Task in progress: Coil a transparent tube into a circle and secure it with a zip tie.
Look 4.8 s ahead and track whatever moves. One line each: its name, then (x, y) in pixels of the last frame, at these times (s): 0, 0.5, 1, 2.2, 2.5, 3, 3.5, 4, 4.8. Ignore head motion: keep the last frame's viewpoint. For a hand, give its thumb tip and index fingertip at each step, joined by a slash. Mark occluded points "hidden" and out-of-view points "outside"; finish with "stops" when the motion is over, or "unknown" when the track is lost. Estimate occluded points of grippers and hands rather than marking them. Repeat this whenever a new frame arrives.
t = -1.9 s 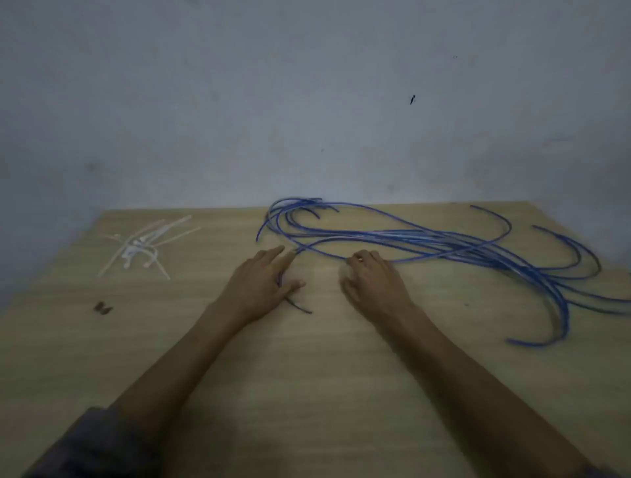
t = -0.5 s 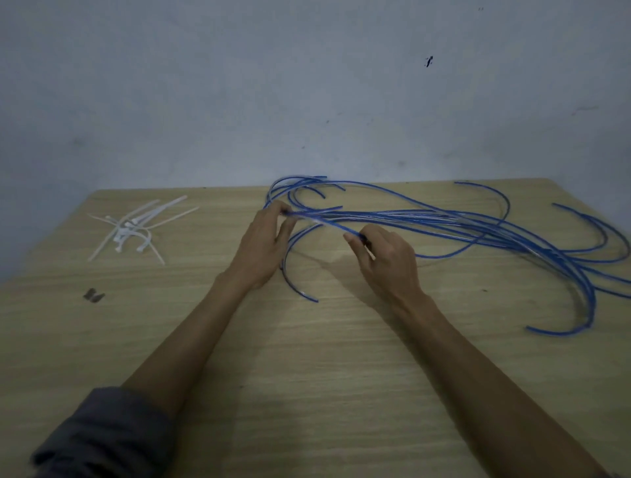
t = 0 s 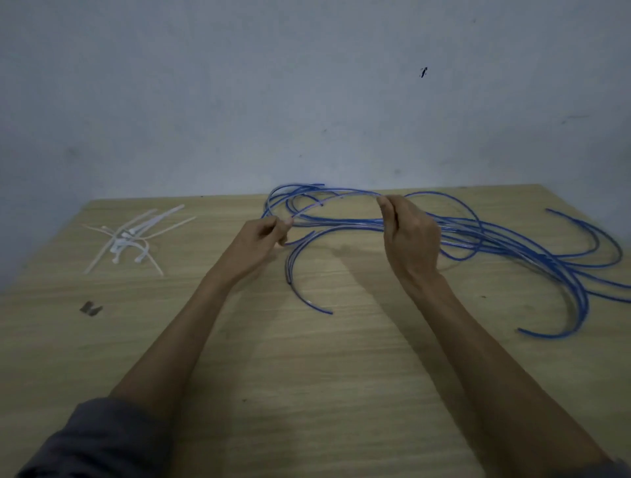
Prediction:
transparent tube: (380, 195) (331, 65) (267, 206) (298, 194) (293, 176) (267, 153) (203, 114) (262, 167) (291, 190)
left hand: (294, 217)/(283, 244) (273, 182)/(283, 204) (233, 144)/(244, 125) (273, 181)/(253, 204) (262, 173)/(246, 199) (230, 152)/(225, 170) (176, 113)/(175, 133) (269, 179)/(279, 197) (295, 218)/(286, 236)
right hand: (387, 197)/(387, 205) (380, 70)/(387, 74) (283, 207)/(286, 230) (299, 185)/(302, 192) (316, 168)/(312, 170) (293, 178)/(284, 190) (270, 196)/(261, 189) (278, 226)/(280, 208) (293, 202)/(301, 215)

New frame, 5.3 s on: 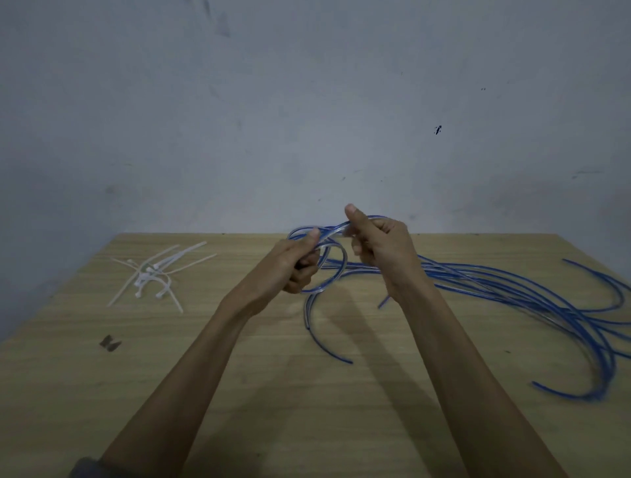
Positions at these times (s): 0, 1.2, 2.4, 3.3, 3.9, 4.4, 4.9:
transparent tube: (333, 241) (314, 246) (312, 237) (272, 206) (305, 222) (311, 289) (318, 266)
left hand: (319, 226)/(297, 256) (295, 209)/(312, 230) (283, 196)/(294, 231) (237, 183)/(249, 207) (280, 190)/(280, 226) (297, 220)/(302, 260) (308, 223)/(310, 253)
right hand: (347, 206)/(348, 242) (328, 237)/(327, 232) (329, 234)/(323, 232) (291, 250)/(284, 242) (300, 236)/(311, 240) (298, 242)/(296, 231) (331, 221)/(328, 232)

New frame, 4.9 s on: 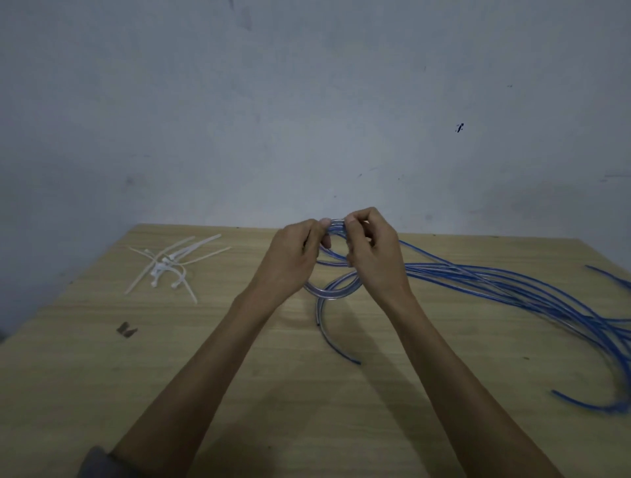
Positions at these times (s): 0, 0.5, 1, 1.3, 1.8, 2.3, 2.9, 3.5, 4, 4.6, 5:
transparent tube: (333, 261) (254, 293) (187, 299) (165, 302) (169, 302) (180, 274) (194, 290) (199, 294) (201, 295) (205, 296) (210, 300)
white zip tie: hidden hidden hidden hidden (186, 248) (166, 279) (172, 279) (163, 259) (185, 261) (188, 267) (193, 271)
left hand: (326, 217)/(326, 249) (247, 250)/(249, 264) (167, 261)/(164, 289) (137, 264)/(130, 297) (131, 264)/(135, 296) (127, 257)/(144, 279) (156, 262)/(168, 281) (168, 257)/(176, 257) (180, 258)/(186, 258) (182, 257)/(194, 259) (195, 256)/(202, 256)
right hand: (349, 216)/(345, 227) (259, 255)/(263, 273) (180, 258)/(181, 275) (194, 262)/(197, 277) (204, 260)/(206, 265) (196, 285)/(197, 299) (189, 283)/(185, 288) (180, 257)/(181, 264) (189, 246)/(185, 249) (188, 252)/(185, 251) (198, 254)/(195, 255)

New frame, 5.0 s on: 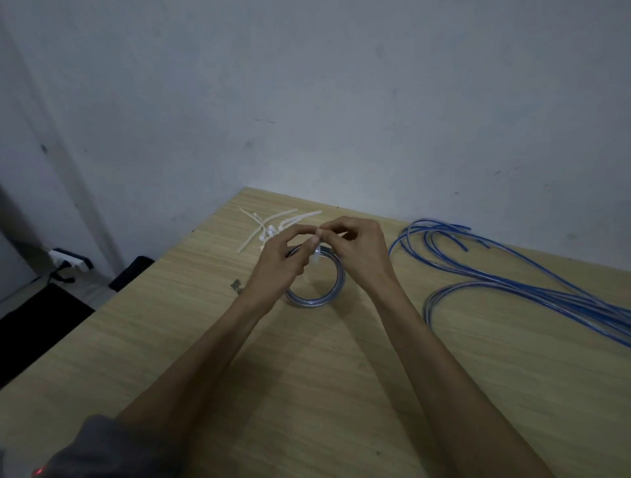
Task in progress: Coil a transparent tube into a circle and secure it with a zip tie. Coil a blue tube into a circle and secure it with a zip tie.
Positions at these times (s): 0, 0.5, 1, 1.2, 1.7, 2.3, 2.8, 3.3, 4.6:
transparent tube: (314, 277) (336, 292) (337, 288) (335, 291) (267, 292) (232, 291) (207, 289) stops
white zip tie: (317, 246) (345, 242) (336, 235) (337, 238) (264, 235) (225, 248) (234, 254) stops
left hand: (321, 232)/(326, 233) (344, 252)/(342, 260) (334, 247)/(337, 257) (334, 251)/(336, 262) (260, 256)/(262, 272) (217, 259)/(217, 266) (274, 254)/(270, 253) (421, 314)/(445, 305) (498, 230)/(514, 250)
right hand: (319, 230)/(317, 230) (349, 207)/(348, 209) (337, 224)/(330, 232) (337, 224)/(331, 232) (286, 263)/(281, 264) (242, 269)/(239, 268) (288, 276)/(290, 277) (452, 367)/(470, 372) (577, 281)/(578, 266)

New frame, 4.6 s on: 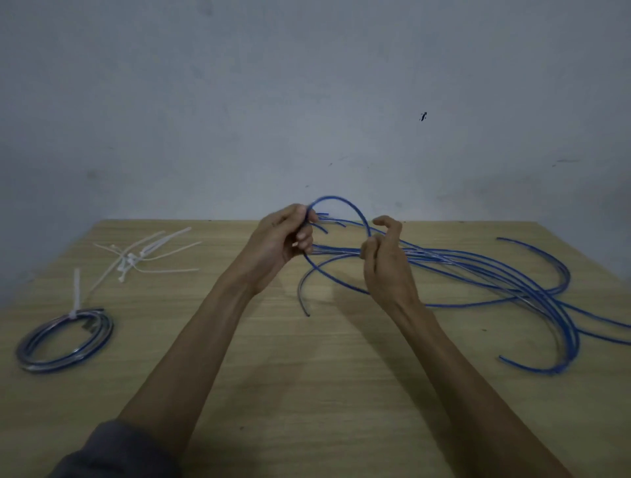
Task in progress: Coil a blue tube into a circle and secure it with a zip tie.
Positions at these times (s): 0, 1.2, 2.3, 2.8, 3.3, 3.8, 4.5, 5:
blue tube: (424, 305) (375, 305) (395, 320) (332, 280) (362, 224) (348, 204) (315, 195) (246, 133)
left hand: (304, 211)/(316, 224) (298, 199)/(315, 201) (290, 214)/(305, 228) (312, 221)/(304, 241) (344, 264)/(335, 286) (337, 260)/(328, 278) (319, 229)/(327, 241) (243, 163)/(256, 178)
right hand: (372, 237)/(371, 226) (344, 240)/(339, 244) (312, 280)/(312, 288) (333, 278)/(342, 293) (367, 224)/(368, 231) (362, 202)/(352, 198) (332, 207)/(320, 201) (297, 156)/(294, 160)

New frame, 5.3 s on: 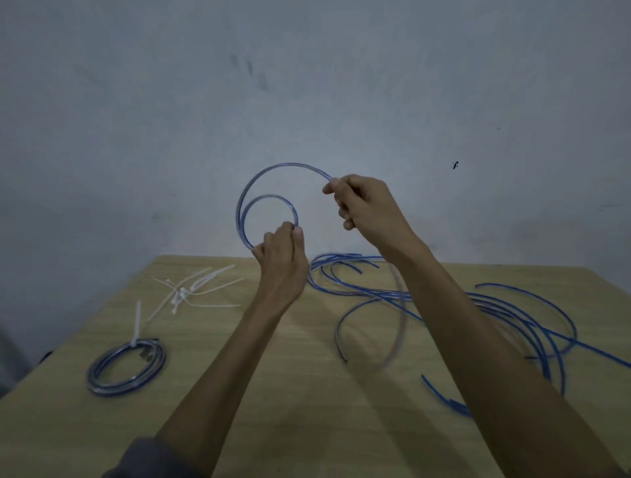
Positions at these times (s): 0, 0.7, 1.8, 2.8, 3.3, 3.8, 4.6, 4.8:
blue tube: (286, 165) (288, 220) (333, 259) (343, 290) (345, 301) (356, 306) (313, 335) (313, 324)
left hand: (292, 229)/(300, 244) (268, 171)/(283, 193) (294, 218)/(313, 273) (318, 247)/(335, 281) (333, 253)/(326, 287) (342, 259)/(353, 290) (284, 282)/(305, 311) (278, 275)/(303, 293)
right hand: (336, 180)/(326, 197) (307, 264)/(295, 265) (358, 245)/(339, 230) (361, 247)/(346, 269) (361, 252)/(360, 283) (361, 253)/(378, 286) (308, 295)/(313, 308) (319, 285)/(321, 305)

